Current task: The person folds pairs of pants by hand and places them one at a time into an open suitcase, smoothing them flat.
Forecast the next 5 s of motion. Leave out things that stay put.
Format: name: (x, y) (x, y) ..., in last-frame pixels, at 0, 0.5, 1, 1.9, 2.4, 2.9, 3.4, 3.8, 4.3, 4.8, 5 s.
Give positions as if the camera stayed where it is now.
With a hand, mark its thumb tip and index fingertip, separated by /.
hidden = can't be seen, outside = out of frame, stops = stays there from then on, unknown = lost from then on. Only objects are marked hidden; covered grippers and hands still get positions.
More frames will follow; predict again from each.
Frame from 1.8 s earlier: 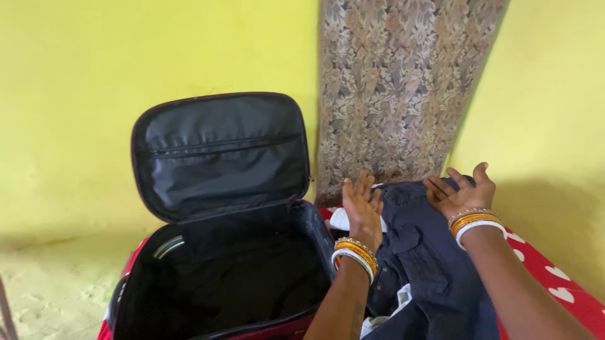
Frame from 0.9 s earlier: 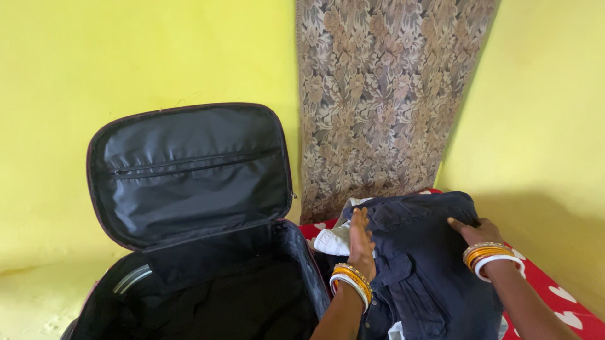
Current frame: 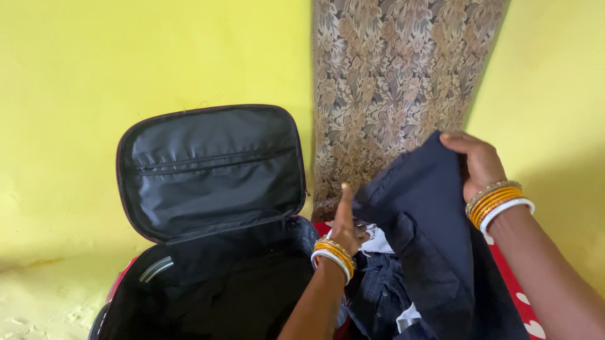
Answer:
dark navy cargo pants: (430, 236) (390, 252) (360, 248) (319, 203) (250, 169) (241, 241) (257, 263) (248, 272) (259, 247) (252, 248) (249, 243)
left hand: (343, 185)/(357, 204) (306, 177)/(313, 173) (279, 159)/(276, 138) (197, 136)/(206, 132) (128, 133)/(152, 127) (197, 187)/(211, 185) (261, 236)/(267, 219) (271, 231)/(269, 208) (232, 255)/(185, 247) (214, 252)/(203, 248) (202, 222)/(187, 231)
right hand: (446, 139)/(441, 134) (410, 178)/(408, 179) (415, 277)/(393, 241) (361, 203)/(363, 188) (302, 127)/(295, 120) (315, 234)/(316, 229) (270, 168)/(263, 193) (251, 209)/(272, 204) (275, 172)/(275, 172) (268, 163)/(270, 164) (283, 169)/(291, 175)

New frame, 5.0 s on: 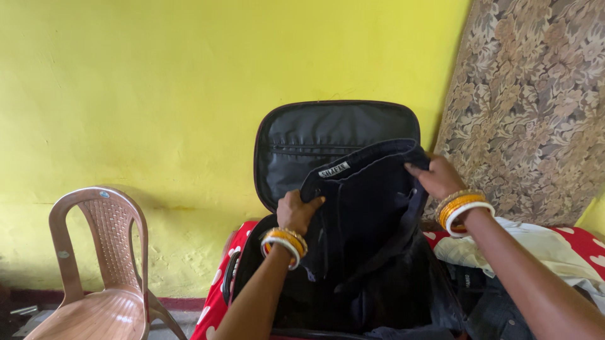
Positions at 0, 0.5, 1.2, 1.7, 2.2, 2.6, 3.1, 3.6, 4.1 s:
dark navy cargo pants: (369, 227) (363, 222) (349, 232) (343, 231) (347, 245) (348, 245) (359, 226) (360, 219) (374, 212)
left hand: (323, 199)/(307, 204) (323, 180)/(305, 185) (331, 182)/(324, 190) (331, 179)/(333, 184) (378, 194)/(347, 186) (337, 184)/(333, 191) (327, 143)/(327, 146) (319, 125)/(312, 128) (286, 127)/(284, 129)
right hand: (407, 166)/(410, 174) (384, 180)/(391, 182) (362, 219)/(366, 194) (341, 234)/(357, 190) (350, 215)/(354, 212) (339, 217)/(353, 186) (372, 255)/(398, 255) (378, 326)/(385, 309) (467, 223)/(465, 213)

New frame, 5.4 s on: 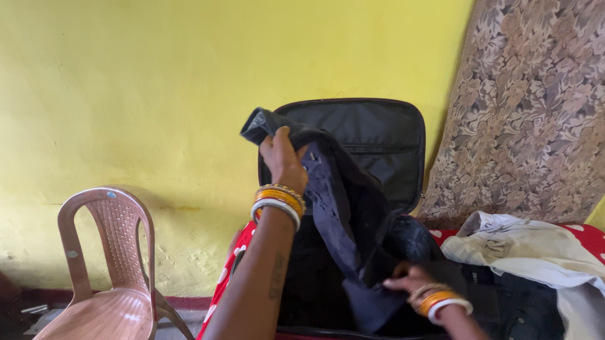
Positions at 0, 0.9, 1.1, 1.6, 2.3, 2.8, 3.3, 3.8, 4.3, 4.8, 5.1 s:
dark navy cargo pants: (352, 222) (346, 255) (347, 253) (345, 250) (344, 237) (372, 240) (353, 235) (356, 246) (355, 253) (369, 248) (373, 237)
left hand: (283, 127)/(281, 127) (289, 148)/(294, 147) (304, 151)/(308, 152) (356, 162)/(338, 165) (334, 174)/(334, 167) (353, 184)/(339, 181) (314, 207)/(318, 225) (318, 231)/(328, 237) (301, 221)/(301, 221) (296, 188)/(299, 185) (293, 169)/(298, 168)
right hand: (388, 284)/(394, 277) (428, 239)/(425, 226) (365, 243)/(376, 212) (343, 195)/(353, 184) (317, 254)/(356, 225) (347, 232)/(345, 222) (355, 219)/(336, 217) (334, 238)/(321, 237) (339, 289)/(346, 279) (364, 301)/(364, 308) (374, 292)/(374, 304)

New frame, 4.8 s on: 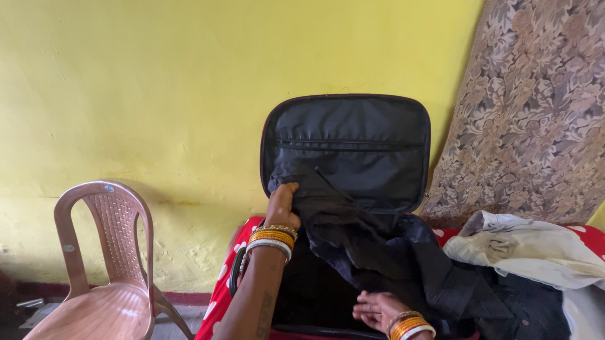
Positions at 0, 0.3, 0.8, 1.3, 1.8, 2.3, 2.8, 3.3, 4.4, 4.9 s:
dark navy cargo pants: (369, 246) (373, 235) (370, 234) (373, 249) (371, 260) (365, 265) (363, 265) (366, 272) (398, 260) (401, 269)
left hand: (294, 184)/(298, 181) (291, 165)/(296, 164) (285, 168)/(291, 168) (274, 180)/(282, 180) (275, 184)/(283, 186) (274, 194)/(279, 199) (273, 195)/(280, 197) (274, 199)/(281, 202) (318, 222)/(333, 223) (324, 234)/(335, 238)
right hand: (362, 298)/(362, 306) (373, 289)/(373, 302) (420, 273)/(427, 255) (498, 249)/(498, 243) (501, 271)/(503, 269) (486, 287)/(536, 289) (495, 284)/(510, 289) (485, 285)/(515, 307) (562, 240)/(579, 248) (547, 244)/(583, 259)

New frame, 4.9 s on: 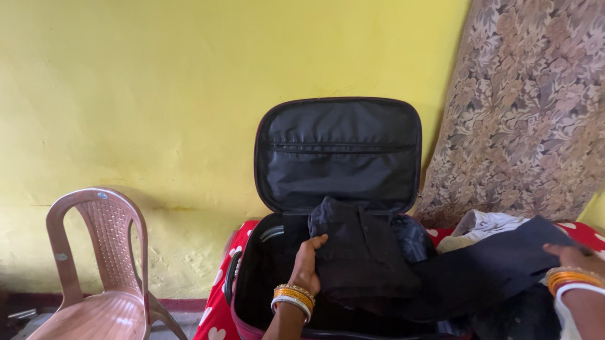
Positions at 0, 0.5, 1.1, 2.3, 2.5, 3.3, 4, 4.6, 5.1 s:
dark navy cargo pants: (397, 269) (409, 275) (406, 272) (408, 277) (407, 276) (402, 268) (404, 284) (396, 282) (394, 283)
left hand: (320, 236)/(331, 239) (332, 243)/(341, 251) (320, 232)/(331, 240) (319, 237)/(332, 242) (319, 240)/(330, 246) (317, 237)/(334, 243) (327, 262)/(344, 269) (328, 259)/(342, 269) (327, 262)/(337, 273)
right hand: (538, 242)/(573, 255) (488, 259)/(505, 242) (470, 287)/(483, 269) (538, 276)/(604, 298) (534, 273)/(594, 306) (531, 246)/(531, 235) (509, 260)/(511, 243) (443, 302)/(444, 262) (444, 274)/(423, 256)

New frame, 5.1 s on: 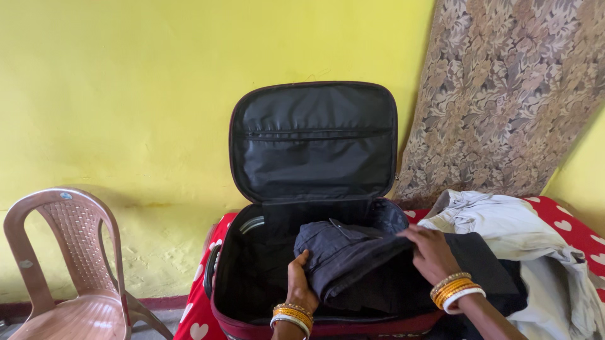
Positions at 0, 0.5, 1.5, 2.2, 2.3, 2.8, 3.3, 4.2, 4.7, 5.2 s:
dark navy cargo pants: (373, 266) (362, 256) (356, 263) (350, 267) (350, 267) (343, 261) (343, 259) (310, 259) (292, 262) (294, 259)
left hand: (306, 252)/(317, 261) (310, 259)/(314, 258) (315, 209)/(320, 220) (326, 222)/(322, 207) (319, 214)/(317, 201) (285, 205)/(289, 203) (260, 206)/(262, 204) (249, 227)/(248, 224) (246, 229)/(247, 223) (258, 230)/(262, 223)
right hand: (420, 253)/(400, 238) (404, 215)/(388, 202) (362, 206)/(345, 196) (335, 212)/(318, 206) (331, 214)/(321, 192) (463, 257)/(496, 252) (439, 239)/(449, 233) (400, 239)/(410, 229) (333, 267)/(344, 249) (318, 298)/(313, 275)

